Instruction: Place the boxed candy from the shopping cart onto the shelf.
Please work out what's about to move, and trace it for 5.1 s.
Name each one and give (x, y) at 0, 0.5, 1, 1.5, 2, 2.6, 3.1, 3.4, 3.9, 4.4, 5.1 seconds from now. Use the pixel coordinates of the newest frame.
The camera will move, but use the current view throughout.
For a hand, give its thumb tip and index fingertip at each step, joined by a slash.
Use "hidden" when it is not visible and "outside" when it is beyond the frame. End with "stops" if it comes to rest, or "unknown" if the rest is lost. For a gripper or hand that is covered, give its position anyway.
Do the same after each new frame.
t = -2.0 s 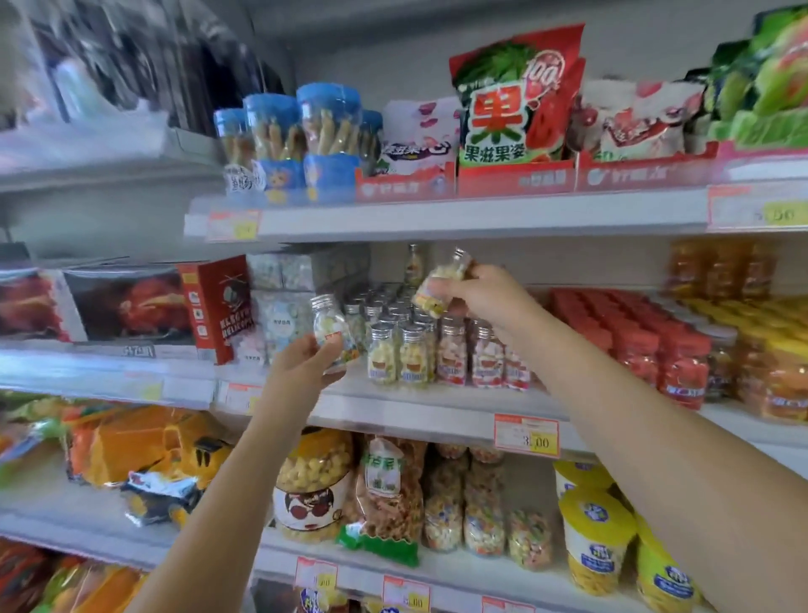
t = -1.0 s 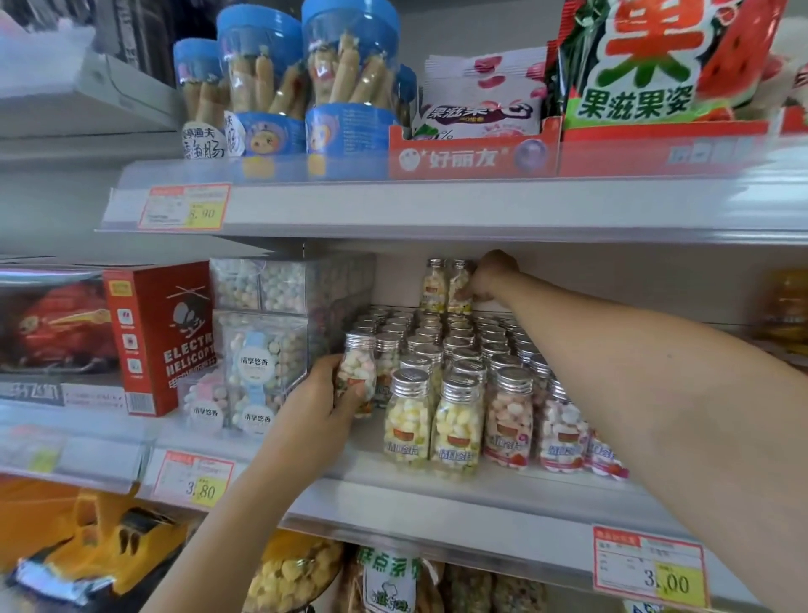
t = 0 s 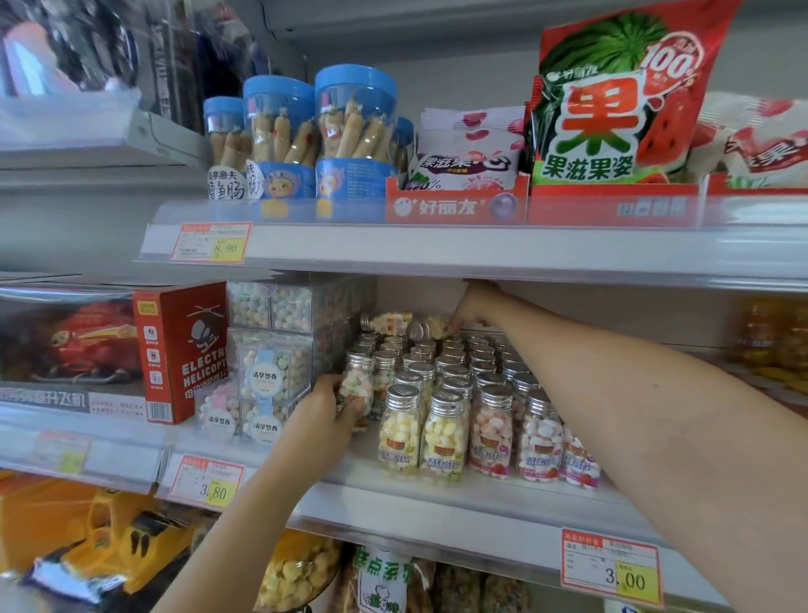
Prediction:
small glass bottle of multicolored candy: (357, 386) (359, 382) (339, 386) (349, 392) stops
small glass bottle of yellow candy: (429, 329) (429, 329) (429, 329) (429, 329) (429, 329) (427, 328) (451, 297) (460, 299) (459, 309) (458, 308) (452, 305)
small glass bottle of yellow candy: (389, 324) (389, 324) (389, 324) (389, 324) (389, 324) (396, 323) (403, 320) (407, 316) (425, 306) stops
left hand: (358, 392)/(340, 371) (360, 392)/(344, 369) (340, 415)/(343, 389) (342, 396)/(319, 393) (341, 398)/(333, 404) (378, 318)/(385, 314) (389, 313)/(386, 297) (413, 316)/(396, 302) (431, 311)/(414, 298) (433, 314)/(420, 315) (433, 326)/(413, 321)
right hand: (449, 335)/(464, 301) (366, 350)/(363, 333) (340, 382)/(336, 344) (435, 307)/(422, 299) (446, 319)/(442, 301) (446, 335)/(421, 316) (431, 293)/(441, 309) (444, 297)/(452, 307) (453, 318)/(458, 311) (452, 318)/(465, 304) (454, 328)/(461, 319)

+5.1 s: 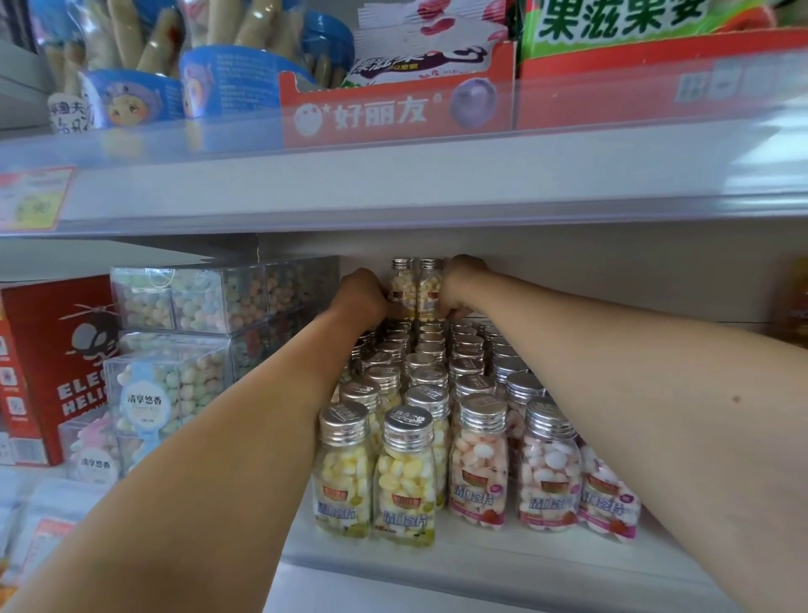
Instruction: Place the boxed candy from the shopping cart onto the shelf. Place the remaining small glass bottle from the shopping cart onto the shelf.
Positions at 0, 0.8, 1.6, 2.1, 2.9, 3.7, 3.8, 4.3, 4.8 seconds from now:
left hand: (408, 315)/(385, 310) (403, 295)/(386, 285) unknown
right hand: (434, 316)/(443, 304) (465, 296)/(460, 286) unknown

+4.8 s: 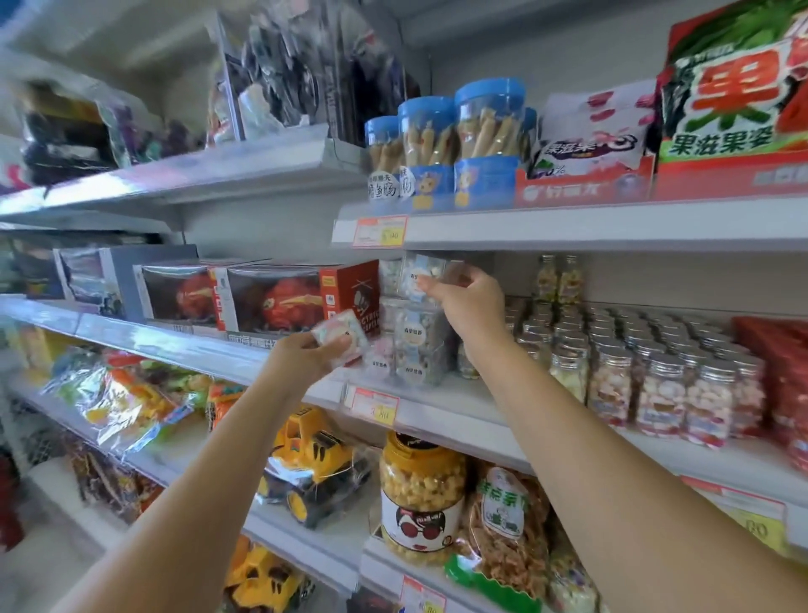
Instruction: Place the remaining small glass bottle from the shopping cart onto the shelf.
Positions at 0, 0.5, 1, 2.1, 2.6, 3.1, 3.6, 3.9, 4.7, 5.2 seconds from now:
clear candy box with pink label: (341, 337) (373, 322) stops
left hand: (350, 338)/(337, 353) (373, 328)/(372, 328) (388, 323)/(385, 330) (405, 348)/(360, 332) outside outside outside outside outside outside
right hand: (415, 275)/(439, 272) (408, 291)/(451, 276) (403, 310)/(447, 304) (406, 316)/(445, 317) outside outside outside outside outside outside

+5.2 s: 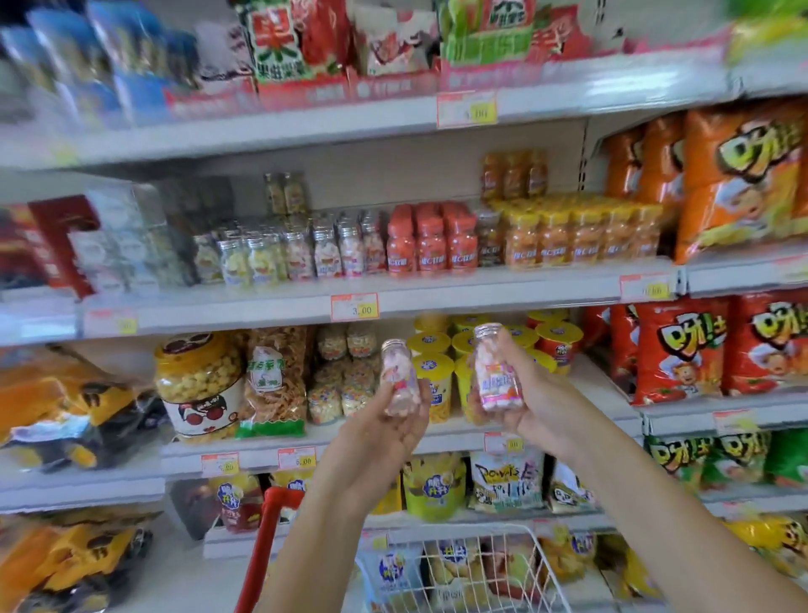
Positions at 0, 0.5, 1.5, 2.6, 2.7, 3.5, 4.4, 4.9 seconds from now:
small glass bottle of pink candy: (399, 377) (344, 263) (293, 226) (283, 238) (281, 238) (278, 247) stops
small glass bottle of pale pink candy: (495, 368) (465, 215) (351, 206) (340, 202) (340, 202) (364, 234) (375, 251) (375, 251)
left hand: (396, 386)/(417, 381) (360, 289)/(366, 292) (310, 254)/(302, 218) (294, 257)/(297, 232) (293, 256)/(294, 228) (323, 246)/(334, 224) (330, 230)/(310, 188) (324, 260)/(308, 208)
right hand: (493, 332)/(468, 362) (452, 234)/(455, 240) (370, 236)/(379, 219) (320, 270)/(310, 272) (329, 236)/(323, 236) (362, 237)/(360, 219) (352, 252)/(338, 202) (369, 267)/(354, 203)

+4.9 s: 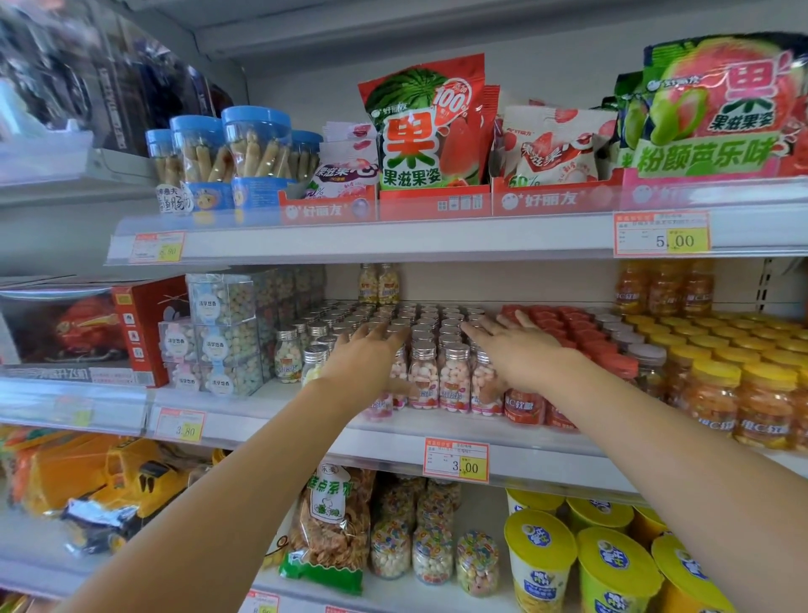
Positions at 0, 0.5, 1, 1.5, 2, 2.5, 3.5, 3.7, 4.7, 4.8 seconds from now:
left hand: (421, 388)/(408, 318) (419, 357)/(421, 334) (427, 359)/(425, 336) (423, 357)/(426, 334) (424, 356)/(412, 314) (394, 363)/(359, 327) (391, 362)/(372, 340) (398, 356)/(373, 347) (658, 385)/(638, 333) (667, 385)/(644, 330)
right hand: (477, 404)/(463, 316) (446, 373)/(440, 333) (447, 382)/(442, 345) (447, 381)/(440, 346) (442, 373)/(439, 329) (442, 362)/(463, 320) (438, 364)/(454, 326) (434, 367)/(453, 327) (739, 393)/(736, 350) (731, 393)/(727, 346)

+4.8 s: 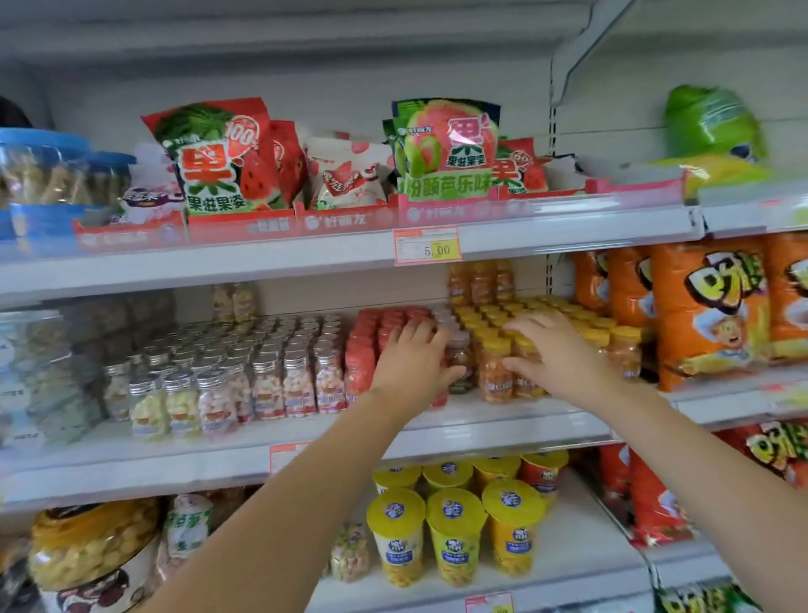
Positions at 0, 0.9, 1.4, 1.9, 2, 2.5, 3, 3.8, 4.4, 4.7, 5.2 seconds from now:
left hand: (462, 361)/(447, 319) (538, 359)/(517, 307) (558, 346)/(544, 318) (563, 347)/(534, 313) (542, 327)/(513, 309) (473, 333)/(450, 340) (463, 322)/(444, 331) (321, 369)/(299, 347) (337, 350)/(323, 347) (344, 326)/(339, 332) (328, 313)/(316, 324)
right hand: (502, 360)/(501, 325) (591, 324)/(594, 302) (579, 370)/(568, 320) (574, 369)/(566, 317) (572, 366)/(567, 314) (537, 351)/(530, 314) (513, 352)/(518, 318) (360, 361)/(372, 327) (372, 323)/(378, 335) (364, 307)/(372, 303) (355, 311)/(360, 315)

